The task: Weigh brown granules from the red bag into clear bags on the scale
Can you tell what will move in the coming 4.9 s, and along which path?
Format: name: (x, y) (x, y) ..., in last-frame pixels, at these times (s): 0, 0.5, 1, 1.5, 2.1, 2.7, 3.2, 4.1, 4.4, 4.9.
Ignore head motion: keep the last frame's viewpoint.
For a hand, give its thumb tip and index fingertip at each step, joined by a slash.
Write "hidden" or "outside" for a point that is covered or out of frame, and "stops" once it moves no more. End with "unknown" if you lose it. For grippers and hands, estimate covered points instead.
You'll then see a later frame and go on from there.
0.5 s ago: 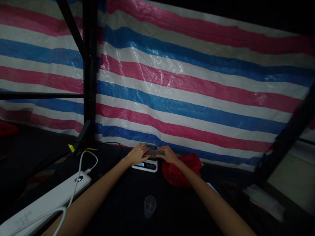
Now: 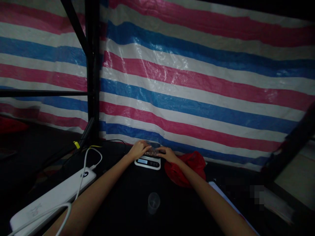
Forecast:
left hand: (151, 147)/(151, 148) (141, 138)/(142, 145) (142, 139)/(142, 146) (142, 139)/(142, 147) (142, 140)/(141, 147) (141, 140)/(141, 147) (142, 140)/(142, 147) (142, 140)/(141, 146) (141, 140)/(141, 146) (139, 139)/(138, 144)
right hand: (157, 155)/(155, 150) (158, 154)/(155, 152) (160, 155)/(160, 153) (166, 155)/(164, 154) (169, 160)/(165, 160) (168, 151)/(167, 152) (169, 153)/(167, 154) (163, 165)/(160, 165) (163, 170)/(162, 169) (175, 154)/(175, 152)

